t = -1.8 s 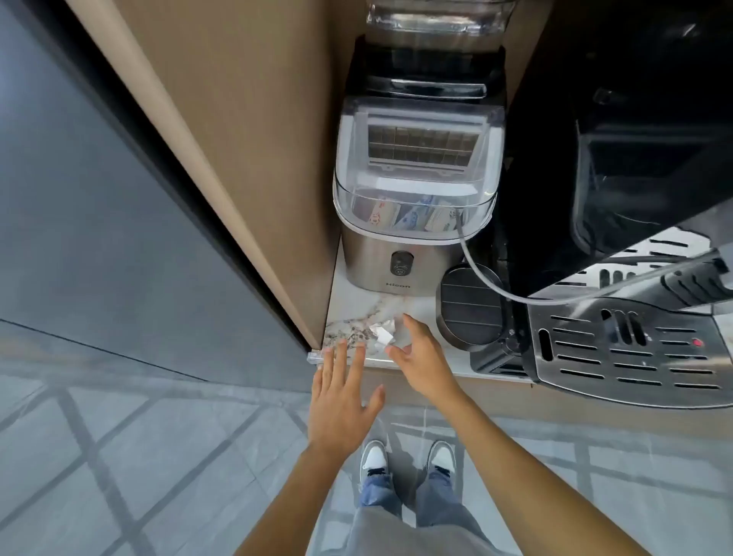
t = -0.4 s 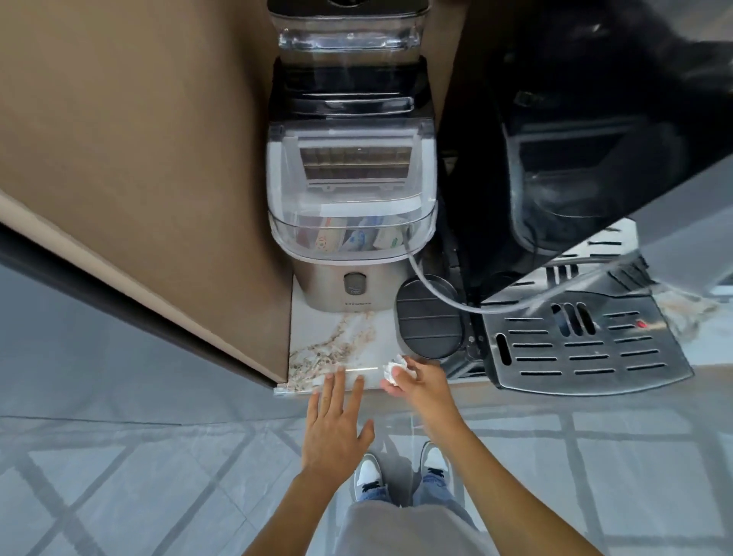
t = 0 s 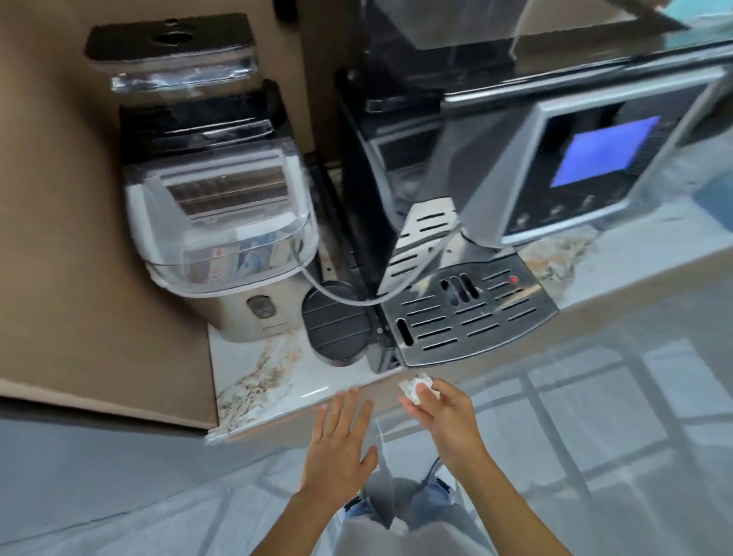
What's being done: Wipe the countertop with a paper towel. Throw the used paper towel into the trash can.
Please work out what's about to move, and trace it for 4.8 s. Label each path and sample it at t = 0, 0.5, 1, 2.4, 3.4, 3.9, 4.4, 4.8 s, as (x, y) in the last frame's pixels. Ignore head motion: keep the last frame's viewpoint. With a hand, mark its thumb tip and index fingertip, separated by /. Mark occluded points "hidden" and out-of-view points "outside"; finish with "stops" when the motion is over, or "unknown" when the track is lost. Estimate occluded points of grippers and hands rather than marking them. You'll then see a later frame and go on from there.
crumpled white paper towel: (417, 387) (506, 378) (593, 350) outside (704, 141) (685, 146) (679, 150) (679, 150)
left hand: (373, 449)/(367, 401) (435, 416)/(430, 373) (514, 380)/(512, 340) (668, 266)/(672, 245) (715, 259)/(678, 237) (702, 235)/(681, 212) (711, 252)/(681, 230) (704, 230)/(677, 213)
right hand: (416, 385)/(408, 386) (515, 374)/(506, 371) (610, 345)/(605, 342) outside outside outside outside outside

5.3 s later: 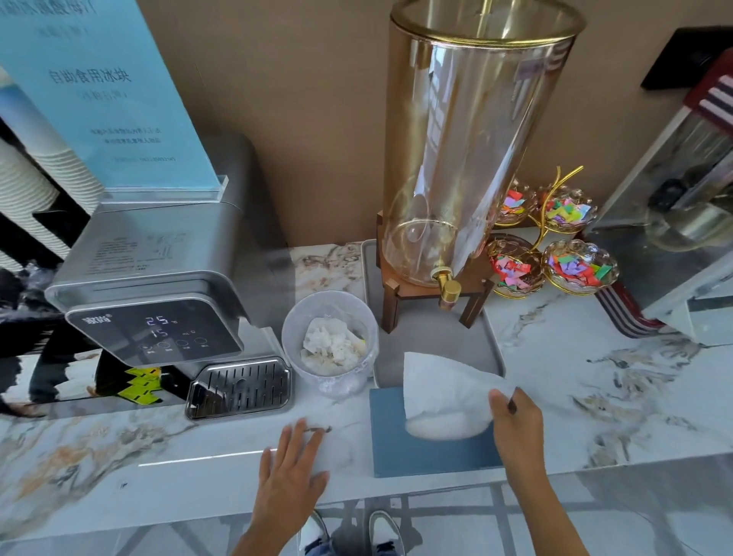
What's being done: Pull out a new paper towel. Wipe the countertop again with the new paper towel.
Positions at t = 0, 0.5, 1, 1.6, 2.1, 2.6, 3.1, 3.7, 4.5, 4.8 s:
smooth white paper towel sheet: (450, 393) (464, 429) (421, 452) (252, 533) outside outside (120, 506) (112, 507) (103, 511) (98, 525)
left hand: (325, 469)/(317, 426) (421, 453)/(405, 401) (373, 425)/(382, 435) outside/(198, 544) outside outside (92, 553)/outside (98, 549)/(78, 554) (79, 531)/(102, 504) (82, 541)/(106, 511)
right hand: (495, 393)/(491, 404) (482, 373)/(469, 377) (450, 421)/(448, 401) (284, 489)/(268, 473) outside (57, 520)/(42, 533) (123, 448)/(119, 447) (117, 518)/(116, 486) (145, 550)/(89, 538) outside/(82, 549)

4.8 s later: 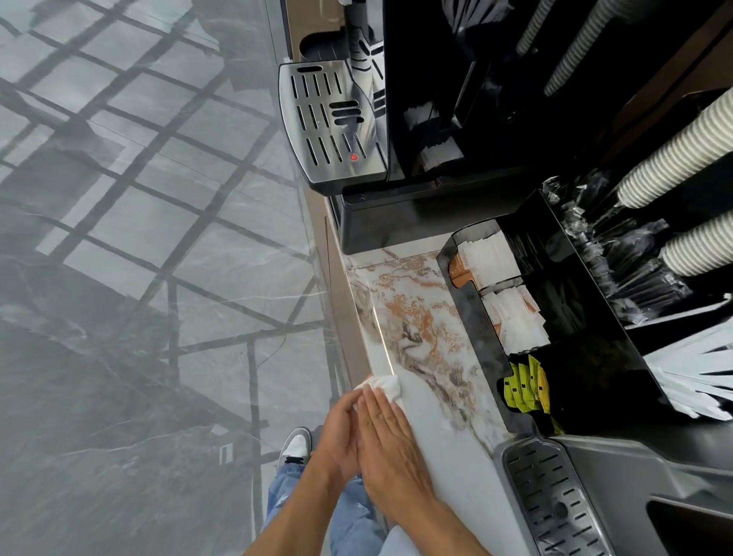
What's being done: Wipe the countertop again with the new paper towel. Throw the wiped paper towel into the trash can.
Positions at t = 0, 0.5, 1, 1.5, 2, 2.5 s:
smooth white paper towel sheet: (381, 390) (360, 411) (356, 409) (463, 537) outside outside
left hand: (372, 392)/(394, 394) (347, 409)/(369, 405) (367, 393)/(389, 393) (490, 511)/(504, 533) outside outside
right hand: (356, 457)/(364, 389) (334, 444)/(339, 411) (360, 420)/(367, 382) (505, 543)/(497, 530) outside outside

